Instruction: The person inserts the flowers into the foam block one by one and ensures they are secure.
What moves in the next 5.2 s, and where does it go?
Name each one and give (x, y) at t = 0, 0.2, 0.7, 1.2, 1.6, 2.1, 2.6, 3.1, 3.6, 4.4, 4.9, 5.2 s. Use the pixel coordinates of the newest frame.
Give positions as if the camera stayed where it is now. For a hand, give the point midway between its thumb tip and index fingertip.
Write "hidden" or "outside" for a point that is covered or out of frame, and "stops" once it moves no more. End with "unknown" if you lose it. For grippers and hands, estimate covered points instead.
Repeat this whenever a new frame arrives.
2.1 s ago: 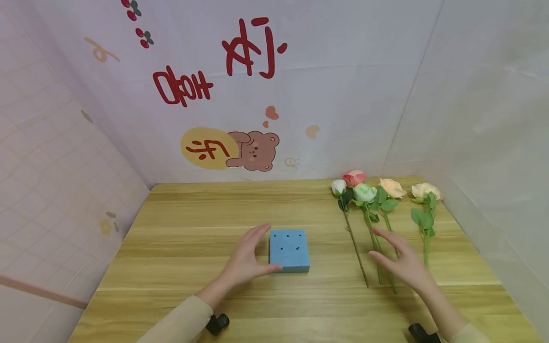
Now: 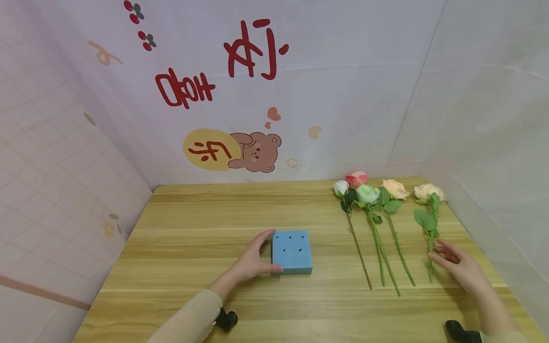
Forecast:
pale peach open rose: (430, 229) (430, 229) (430, 228) (429, 227) (420, 212) (399, 198) (376, 194) (349, 193) (322, 187) (292, 182) (282, 179) (280, 181)
right hand: (439, 250) (439, 247) (438, 244) (432, 242) (427, 231) (404, 217) (378, 215) (349, 214) (320, 212) (290, 208) (280, 207) (279, 207)

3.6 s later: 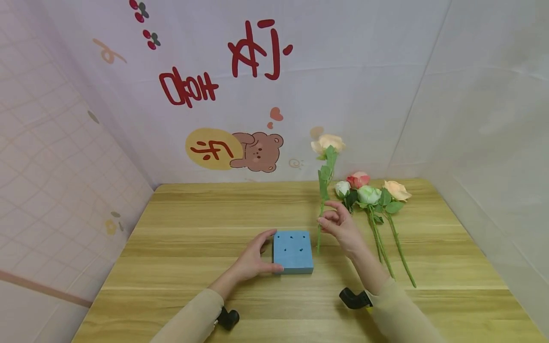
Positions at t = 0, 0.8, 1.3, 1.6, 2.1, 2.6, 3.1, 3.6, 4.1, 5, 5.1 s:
pale peach open rose: (324, 188) (294, 182) (285, 179) (283, 181) (278, 185) (276, 186) (278, 188) (278, 191) (278, 194) stops
right hand: (322, 212) (292, 208) (282, 207) (282, 207) (278, 210) (277, 212) (277, 213) (276, 218) (277, 222) stops

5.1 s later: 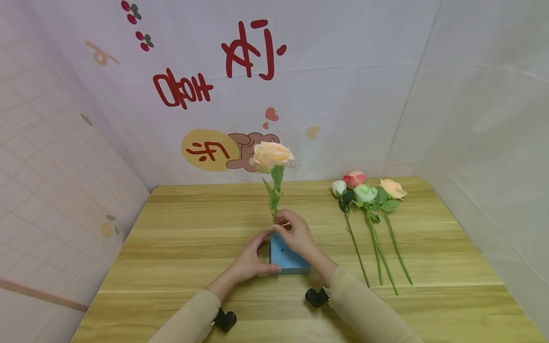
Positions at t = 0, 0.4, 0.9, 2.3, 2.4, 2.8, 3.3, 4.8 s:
right hand: (273, 226) (273, 228) (271, 230) (273, 234) (273, 233) (281, 227) (296, 230) (392, 229)

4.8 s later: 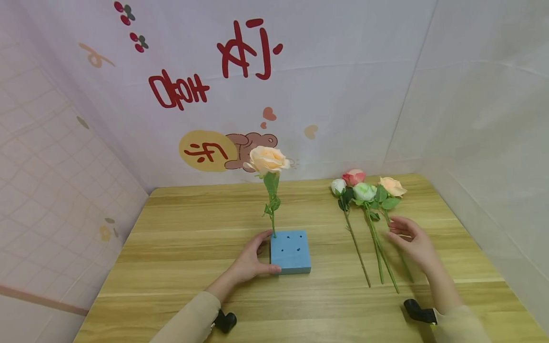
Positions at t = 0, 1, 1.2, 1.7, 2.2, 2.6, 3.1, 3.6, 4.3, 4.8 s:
peach-orange rose: (389, 223) (389, 223) (389, 223) (389, 225) (392, 225) (392, 224) (394, 224) (401, 212) (384, 194) (355, 189)
right hand: (392, 227) (400, 240) (399, 241) (398, 243) (400, 242) (402, 241) (405, 243) (407, 237) (382, 226) (353, 223)

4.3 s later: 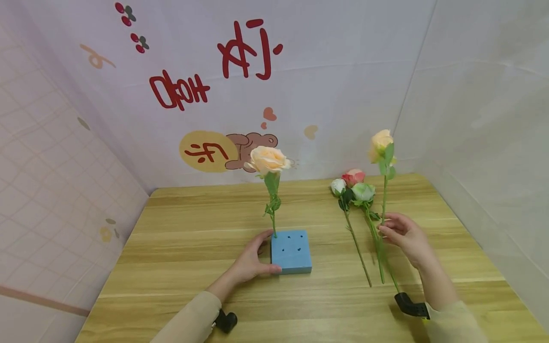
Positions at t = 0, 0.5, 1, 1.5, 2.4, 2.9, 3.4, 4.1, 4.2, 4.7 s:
peach-orange rose: (384, 193) (355, 188) (335, 181) (317, 174) (298, 173) (291, 178) (285, 184) (288, 188) stops
right hand: (382, 225) (354, 223) (333, 221) (314, 216) (293, 214) (289, 217) (286, 222) (286, 226) stops

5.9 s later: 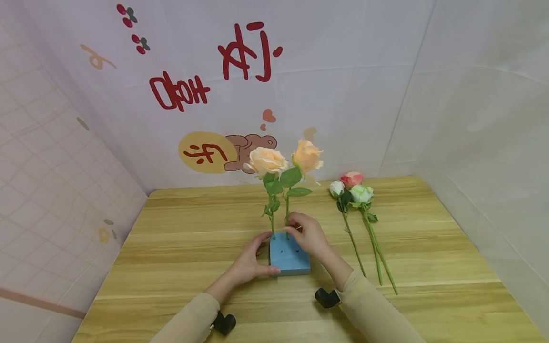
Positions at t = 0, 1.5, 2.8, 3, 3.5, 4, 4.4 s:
right hand: (286, 231) (284, 230) (325, 241) (339, 240) (368, 236) (386, 241) (386, 247)

